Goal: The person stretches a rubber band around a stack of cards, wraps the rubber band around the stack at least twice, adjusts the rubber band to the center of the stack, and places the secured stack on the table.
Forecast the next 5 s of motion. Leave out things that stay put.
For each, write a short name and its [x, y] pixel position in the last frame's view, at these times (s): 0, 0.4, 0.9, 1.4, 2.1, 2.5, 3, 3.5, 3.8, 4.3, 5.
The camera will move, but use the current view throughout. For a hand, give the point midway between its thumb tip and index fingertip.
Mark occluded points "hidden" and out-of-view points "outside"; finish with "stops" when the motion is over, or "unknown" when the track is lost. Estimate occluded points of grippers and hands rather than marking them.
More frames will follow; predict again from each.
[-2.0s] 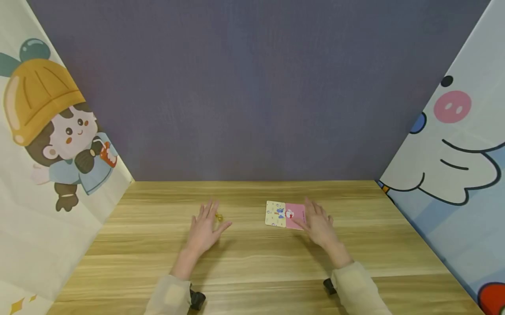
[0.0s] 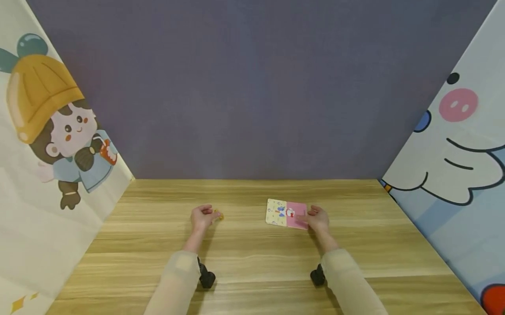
yellow rubber band: [219, 215] [219, 215] [219, 214] [220, 214] [222, 215] [221, 215] [223, 216] [224, 218] [227, 218] [232, 222] [229, 224]
left hand: [217, 212] [217, 213] [218, 214] [221, 215] [221, 216] [221, 214] [223, 214] [224, 213] [226, 214] [230, 218] [231, 219]

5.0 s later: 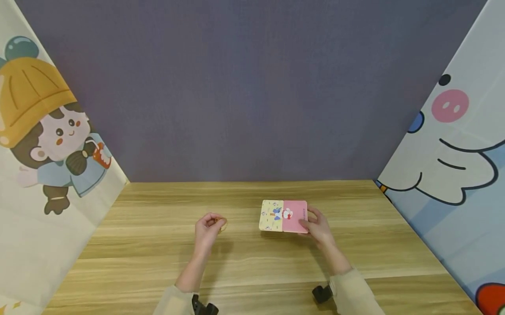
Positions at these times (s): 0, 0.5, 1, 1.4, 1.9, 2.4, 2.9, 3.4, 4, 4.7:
stack of pink and yellow cartoon cards: [283, 216] [284, 218] [283, 220] [283, 223] [283, 224] stops
left hand: [226, 222] [227, 221] [228, 223] [228, 221] [228, 221] [230, 222] [230, 225] [230, 227] [235, 229] [239, 223]
right hand: [306, 216] [307, 218] [307, 221] [307, 223] [307, 225] [307, 227] [307, 228] stops

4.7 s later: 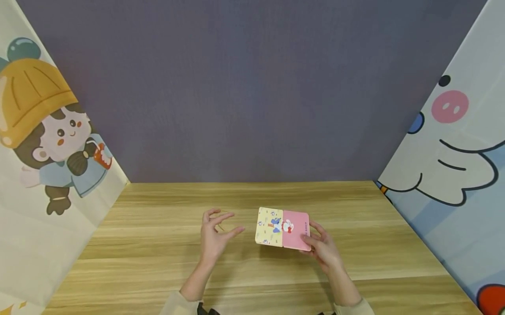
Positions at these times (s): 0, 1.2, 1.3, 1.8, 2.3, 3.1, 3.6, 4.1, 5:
stack of pink and yellow cartoon cards: [282, 228] [281, 230] [281, 230] [281, 229] [280, 228] [278, 222] [274, 219] [271, 224] [266, 234]
yellow rubber band: [225, 227] [231, 223] [231, 223] [235, 222] [237, 223] [242, 225] [250, 225] [252, 223] [252, 217]
left hand: [239, 223] [234, 224] [235, 224] [239, 220] [243, 222] [250, 224] [255, 226] [255, 223] [257, 211]
right hand: [307, 232] [306, 232] [306, 232] [306, 232] [306, 229] [305, 223] [300, 219] [297, 222] [291, 230]

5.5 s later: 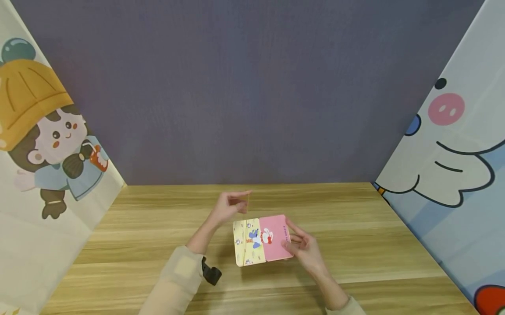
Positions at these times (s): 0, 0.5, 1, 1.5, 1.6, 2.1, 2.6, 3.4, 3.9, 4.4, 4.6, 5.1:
stack of pink and yellow cartoon cards: [262, 240] [261, 241] [260, 244] [261, 244] [260, 245] [261, 243] [262, 243] [263, 246] [263, 245] [261, 252] [259, 256] [263, 241]
yellow rubber band: [245, 229] [244, 234] [239, 239] [239, 242] [239, 243] [240, 241] [242, 242] [243, 246] [244, 248] [254, 246] [262, 244] [265, 239]
left hand: [251, 200] [252, 198] [251, 207] [252, 216] [253, 216] [255, 207] [262, 215] [258, 232] [256, 239] [270, 231] [272, 210] [265, 215]
right hand: [287, 234] [286, 235] [285, 237] [285, 238] [285, 239] [286, 238] [287, 238] [286, 239] [287, 239] [284, 244] [282, 247] [288, 234]

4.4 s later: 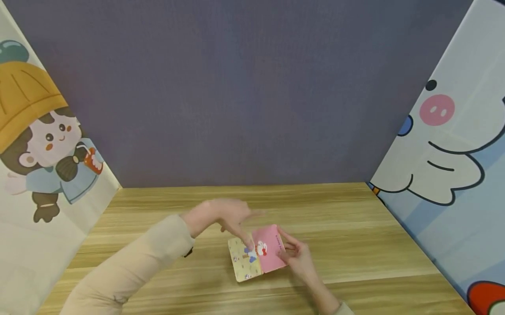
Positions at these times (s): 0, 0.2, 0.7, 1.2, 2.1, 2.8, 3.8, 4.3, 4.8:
stack of pink and yellow cartoon cards: [257, 253] [255, 257] [260, 241] [260, 235] [260, 233] [260, 234] [264, 229] [262, 235] [260, 239]
yellow rubber band: [250, 246] [258, 245] [261, 239] [259, 240] [258, 240] [251, 240] [246, 236] [245, 240] [244, 241]
left hand: [265, 232] [267, 211] [261, 215] [265, 223] [262, 222] [252, 211] [253, 216] [249, 203] [245, 192]
right hand: [280, 245] [278, 248] [284, 235] [285, 230] [284, 229] [285, 230] [291, 226] [288, 229] [286, 233]

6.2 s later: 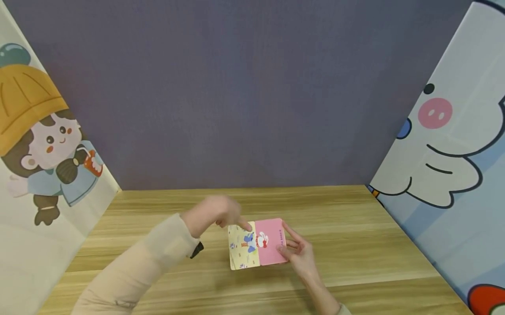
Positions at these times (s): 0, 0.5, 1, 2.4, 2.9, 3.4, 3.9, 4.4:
stack of pink and yellow cartoon cards: [258, 244] [263, 241] [265, 238] [270, 228] [272, 226] [272, 224] [271, 226] [267, 230]
yellow rubber band: [240, 248] [245, 244] [247, 247] [249, 229] [252, 225] [253, 224] [251, 226] [246, 231]
left hand: [240, 232] [250, 233] [249, 238] [255, 231] [258, 226] [259, 223] [257, 226] [253, 232]
right hand: [283, 238] [289, 236] [292, 236] [298, 229] [300, 229] [300, 226] [300, 226] [295, 228]

